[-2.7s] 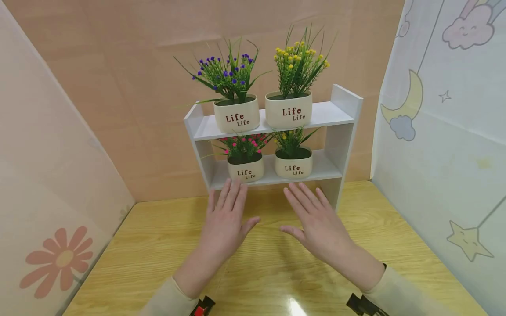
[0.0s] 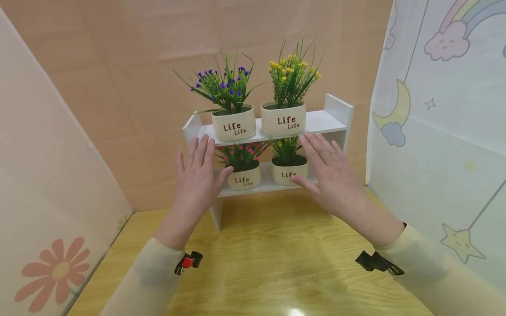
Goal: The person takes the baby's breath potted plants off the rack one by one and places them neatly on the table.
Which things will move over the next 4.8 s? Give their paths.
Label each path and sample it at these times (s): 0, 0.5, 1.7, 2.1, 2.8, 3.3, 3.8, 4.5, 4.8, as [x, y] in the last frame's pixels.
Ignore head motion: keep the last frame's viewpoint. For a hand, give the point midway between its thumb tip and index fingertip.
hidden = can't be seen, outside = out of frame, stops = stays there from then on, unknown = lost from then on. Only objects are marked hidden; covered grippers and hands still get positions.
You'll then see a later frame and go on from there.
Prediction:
right hand: [301, 158] [305, 140] [304, 106] [301, 102] [291, 104] [292, 104] unknown

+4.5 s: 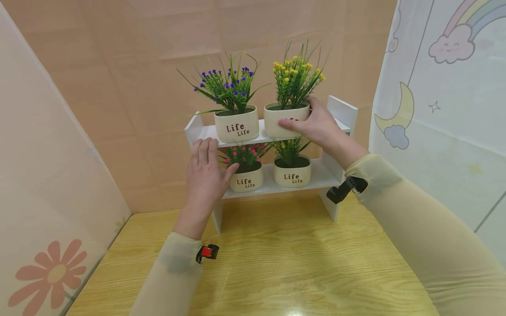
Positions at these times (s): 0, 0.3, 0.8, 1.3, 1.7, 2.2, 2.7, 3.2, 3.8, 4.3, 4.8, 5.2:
yellow baby's breath in cream pot: [288, 105] [287, 105] [289, 104] [290, 103] [295, 107] [300, 120] [306, 138] [311, 155] [317, 172] [324, 184] [331, 192] [335, 198]
right hand: [296, 105] [295, 106] [295, 108] [296, 106] [300, 113] [306, 127] [309, 144] [314, 161] [320, 178] [328, 188] [335, 197] [341, 203]

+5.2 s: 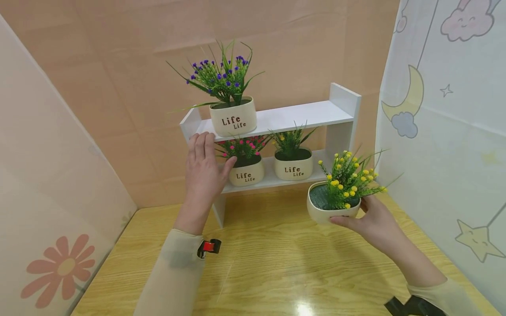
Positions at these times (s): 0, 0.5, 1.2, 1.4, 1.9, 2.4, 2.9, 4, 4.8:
yellow baby's breath in cream pot: [338, 192] [343, 196] [352, 201] [355, 202] [362, 204] [365, 208] [366, 211] stops
right hand: [344, 197] [349, 202] [359, 205] [362, 208] [371, 212] [376, 215] [379, 223] stops

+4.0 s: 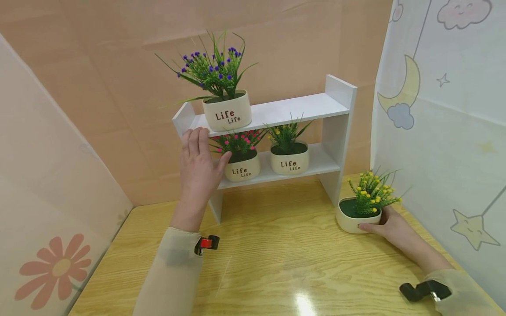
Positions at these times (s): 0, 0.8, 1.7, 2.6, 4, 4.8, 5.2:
yellow baby's breath in cream pot: [362, 205] [362, 206] [361, 205] [340, 231] stops
right hand: [374, 217] [374, 213] [375, 209] [406, 194] [299, 127] [256, 101] [245, 98]

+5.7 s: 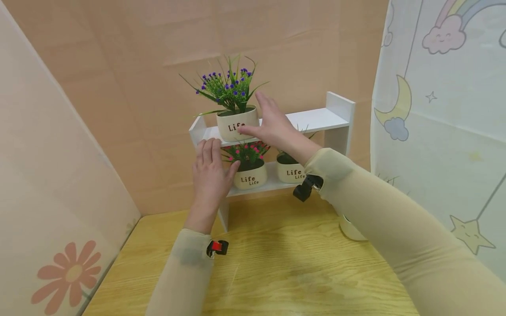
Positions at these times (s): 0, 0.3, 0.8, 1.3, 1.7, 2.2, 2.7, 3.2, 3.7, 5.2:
purple baby's breath in cream pot: [236, 109] [236, 109] [236, 110] [235, 110] [235, 110] [235, 110] [235, 110] [236, 109] [237, 108] [266, 110]
right hand: [250, 107] [247, 109] [244, 107] [239, 109] [241, 110] [242, 110] [244, 111] [244, 111] [244, 111] [273, 121]

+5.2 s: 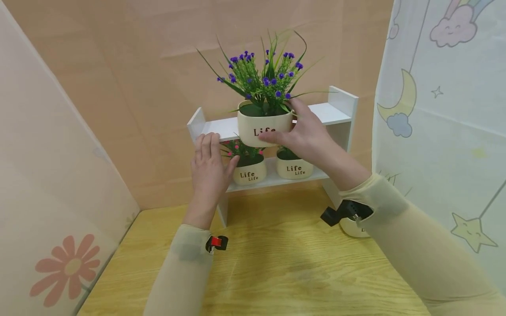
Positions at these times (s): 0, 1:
purple baby's breath in cream pot: [265, 104] [282, 139]
right hand: [273, 116] [287, 154]

